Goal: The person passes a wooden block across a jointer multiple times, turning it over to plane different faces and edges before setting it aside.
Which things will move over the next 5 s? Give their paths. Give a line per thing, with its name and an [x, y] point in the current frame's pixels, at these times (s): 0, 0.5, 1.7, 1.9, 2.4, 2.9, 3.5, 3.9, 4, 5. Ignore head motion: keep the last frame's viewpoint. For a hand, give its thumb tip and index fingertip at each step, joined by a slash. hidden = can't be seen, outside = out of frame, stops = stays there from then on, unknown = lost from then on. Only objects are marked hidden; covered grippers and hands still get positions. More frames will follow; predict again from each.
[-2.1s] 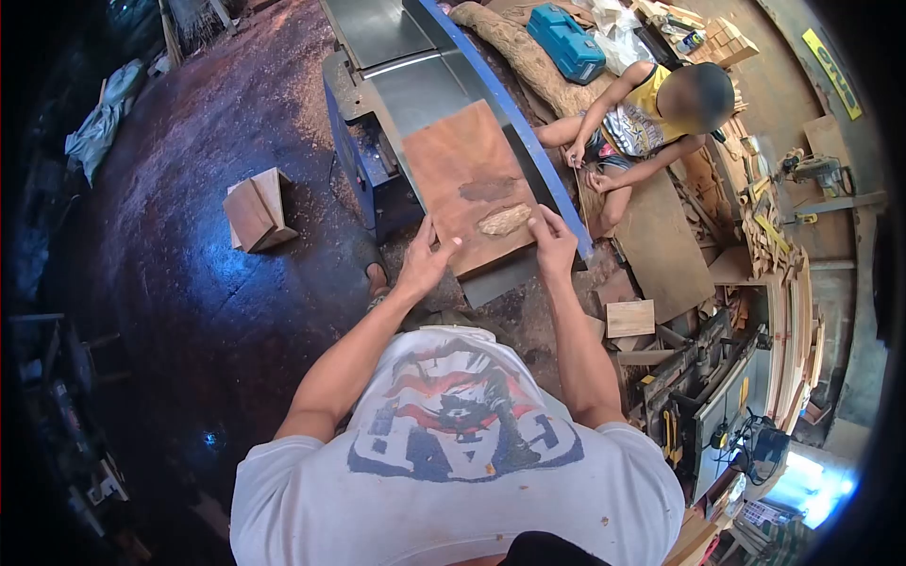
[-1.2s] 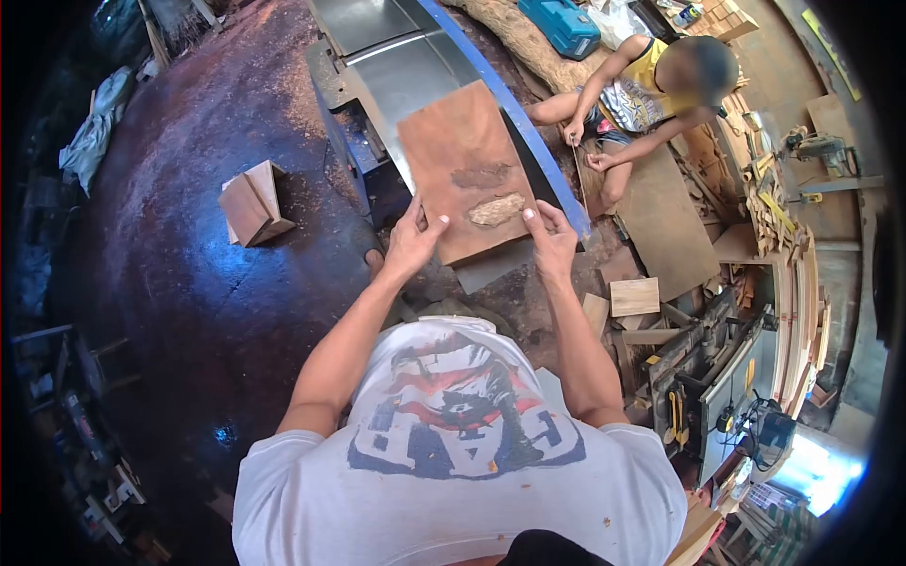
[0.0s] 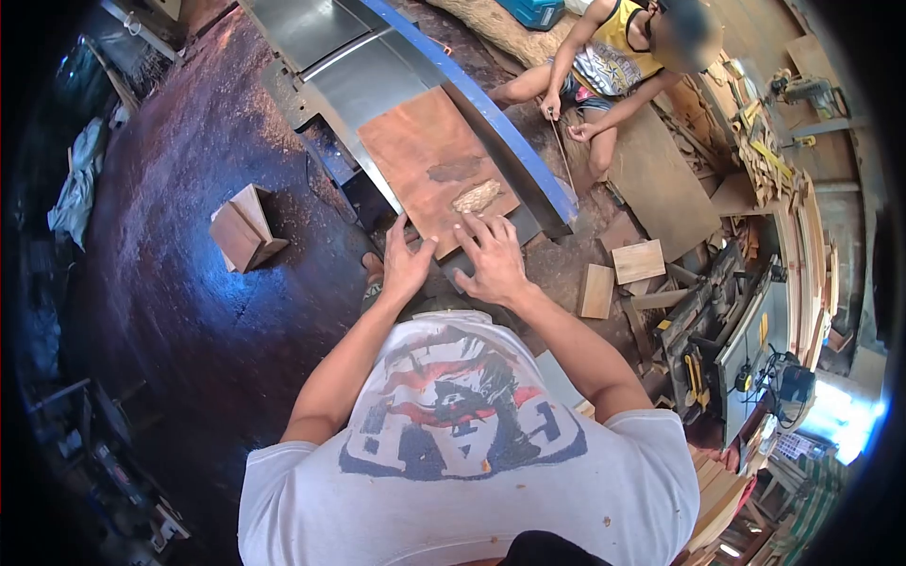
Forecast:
reddish-brown wooden block with a knot: [437, 170] [432, 175] [418, 186] [436, 171] [422, 140] [376, 87] [361, 73] [356, 66] [351, 60] [338, 46]
left hand: [434, 237]/[403, 214] [426, 240]/[423, 246] [402, 224]/[407, 223] [428, 218]/[410, 213] [436, 125]/[418, 101] [390, 70]/[367, 54] [377, 57]/[354, 42] [368, 47]/[348, 34] unknown
right hand: [460, 272]/[461, 227] [479, 240]/[486, 202] [418, 259]/[425, 215] [439, 225]/[452, 185] [427, 184]/[425, 151] [376, 121]/[377, 94] [359, 103]/[360, 77] [351, 92]/[353, 69] [347, 89]/[350, 66] [331, 69]/[338, 47]

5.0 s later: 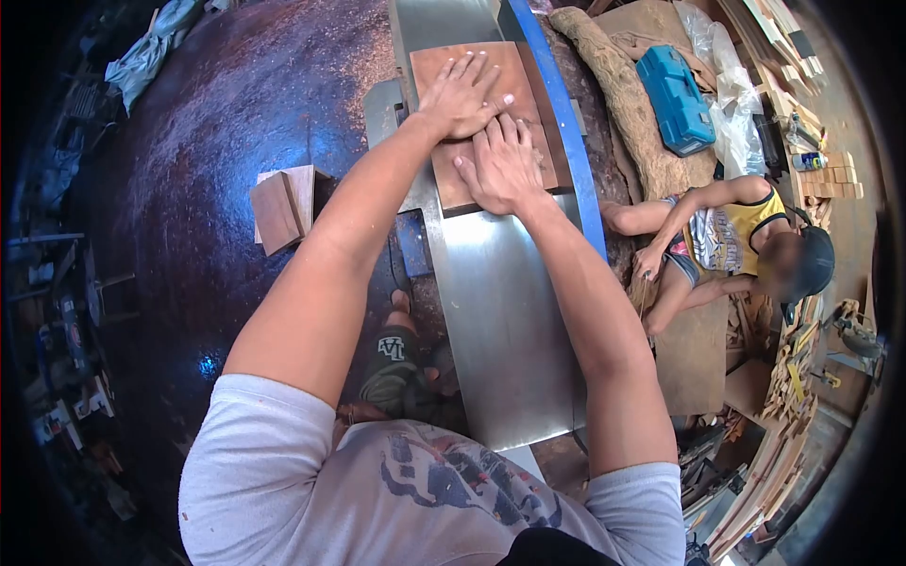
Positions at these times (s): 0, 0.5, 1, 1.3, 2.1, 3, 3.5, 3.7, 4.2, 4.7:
reddish-brown wooden block with a knot: [483, 123] [479, 108] [473, 86] [469, 72] [440, 23] [191, 214] [514, 368] [522, 354] [519, 322] [503, 223]
right hand: [462, 161]/[482, 126] [454, 142]/[477, 104] [447, 117]/[470, 82] [444, 101]/[466, 70] [420, 44]/[444, 15] [441, 363]/[452, 328] [502, 449]/[534, 420] [525, 451]/[572, 443] [497, 370]/[529, 331] [485, 274]/[514, 228]

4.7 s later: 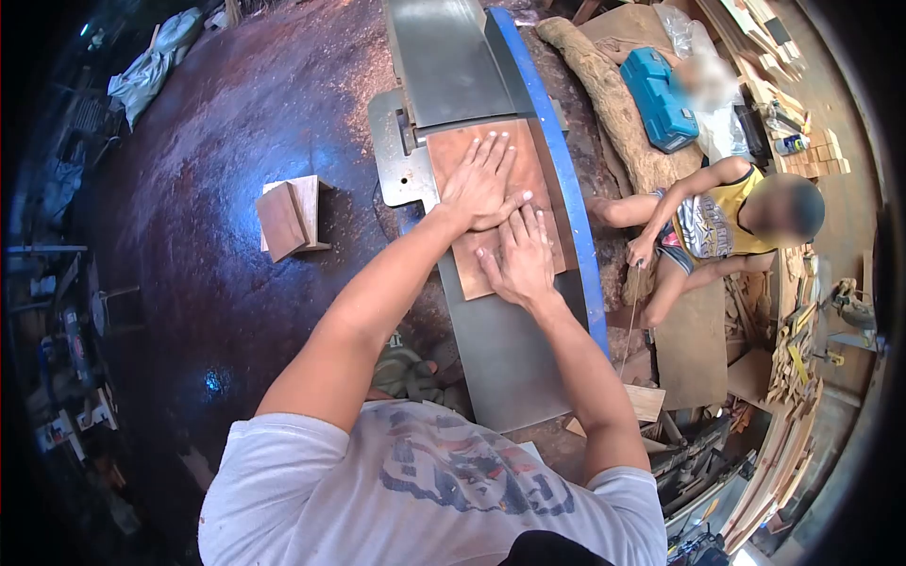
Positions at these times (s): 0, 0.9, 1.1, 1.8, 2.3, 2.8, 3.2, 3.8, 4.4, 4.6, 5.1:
reddish-brown wooden block with a knot: [495, 207] [490, 179] [487, 170] [482, 145] [477, 129] [472, 116] [468, 100] [462, 82] [456, 65] [454, 58] [418, 30]
right hand: [482, 252]/[506, 211] [476, 220]/[498, 184] [475, 208]/[496, 174] [470, 173]/[488, 147] [464, 155]/[484, 128] [458, 135]/[478, 111] [454, 121]/[472, 99] [448, 99]/[466, 84] [443, 81]/[460, 65] [440, 70]/[456, 56] [395, 37]/[413, 21]

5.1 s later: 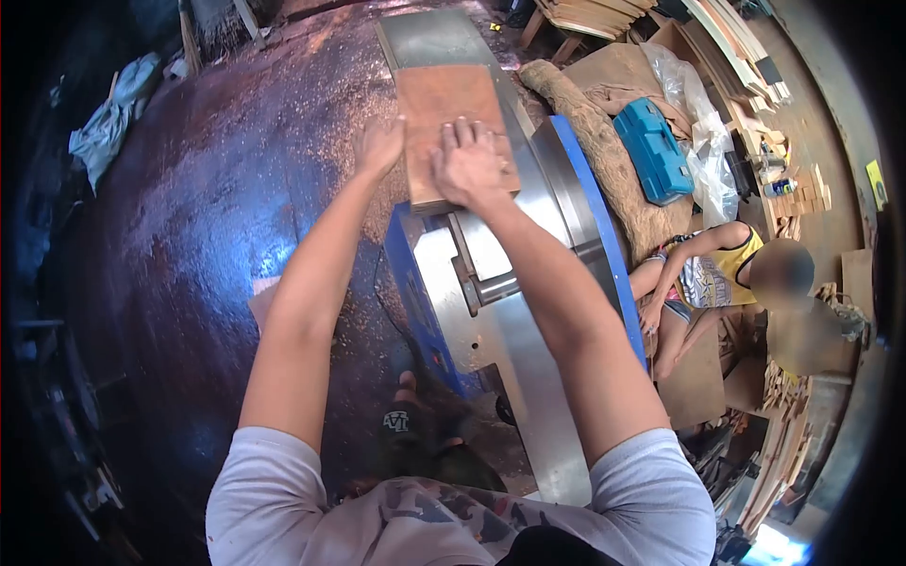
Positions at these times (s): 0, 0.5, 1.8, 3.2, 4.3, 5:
reddish-brown wooden block with a knot: [456, 134] [388, 173] outside [615, 553] [621, 548] [610, 558]
left hand: [401, 115]/[372, 120] [350, 172]/[341, 190] [550, 562]/[572, 520] [575, 543]/[591, 510] [586, 552]/[589, 517] [585, 538]/[597, 516]
right hand: [434, 150]/[451, 124] [418, 392]/[408, 360] outside outside outside/[646, 563] outside

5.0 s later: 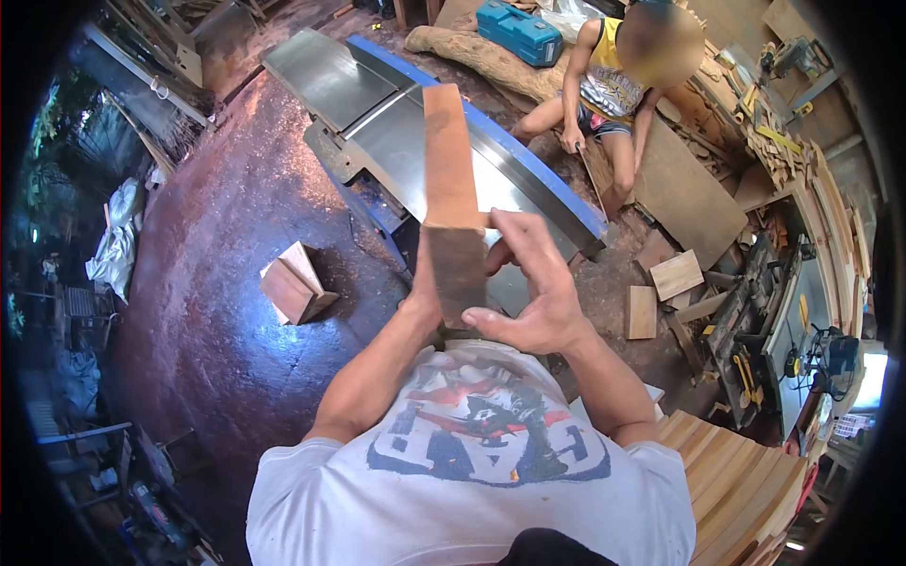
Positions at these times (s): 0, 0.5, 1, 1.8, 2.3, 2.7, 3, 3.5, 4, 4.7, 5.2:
reddish-brown wooden block with a knot: [453, 202] [434, 209] [419, 214] [477, 201] [446, 167] [417, 143] [406, 134] [401, 129] [398, 128] [383, 122] [374, 111]
left hand: [452, 226]/[485, 223] [463, 229]/[510, 244] [444, 236]/[484, 240] [466, 216]/[432, 202] [455, 151]/[433, 129] [426, 127]/[405, 110] [414, 118]/[393, 102] unknown
right hand: [469, 318]/[489, 214] [436, 362]/[416, 326] [441, 356]/[437, 308] [506, 254]/[510, 224] [461, 197]/[456, 175] [429, 170]/[424, 150] [415, 158]/[411, 138] [412, 154]/[408, 136] [408, 147]/[403, 132] [395, 134]/[390, 122] [387, 126]/[382, 114]

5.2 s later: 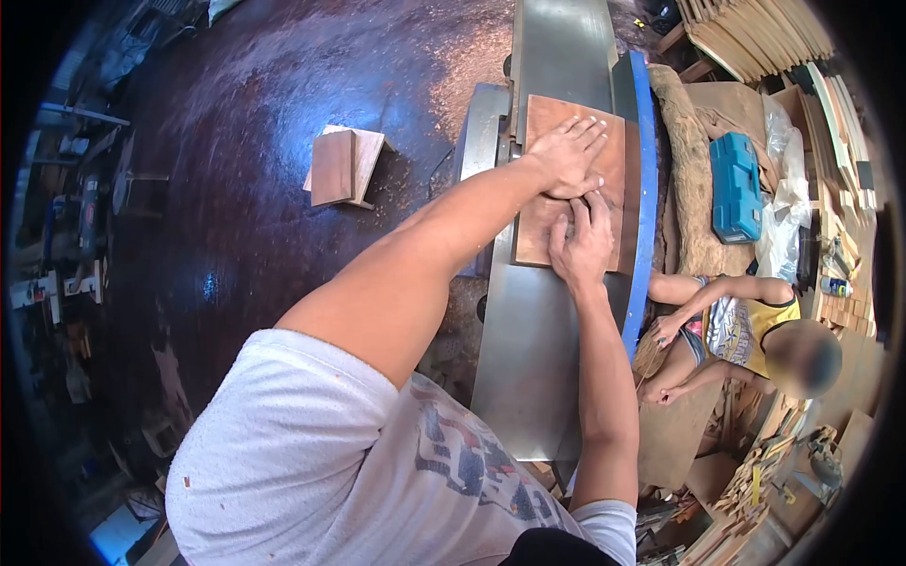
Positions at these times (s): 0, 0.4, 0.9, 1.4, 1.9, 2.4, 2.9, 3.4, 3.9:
reddish-brown wooden block with a knot: [572, 184] [574, 171] [577, 151] [575, 136] [576, 119] [576, 101] [576, 86] [559, 32] [440, 48]
right hand: [564, 218]/[574, 199] [564, 201]/[576, 182] [565, 175]/[579, 161] [561, 156]/[577, 143] [561, 137]/[577, 127] [560, 120]/[577, 112] [560, 97]/[579, 91] [540, 33]/[560, 32] [462, 176]/[472, 148]

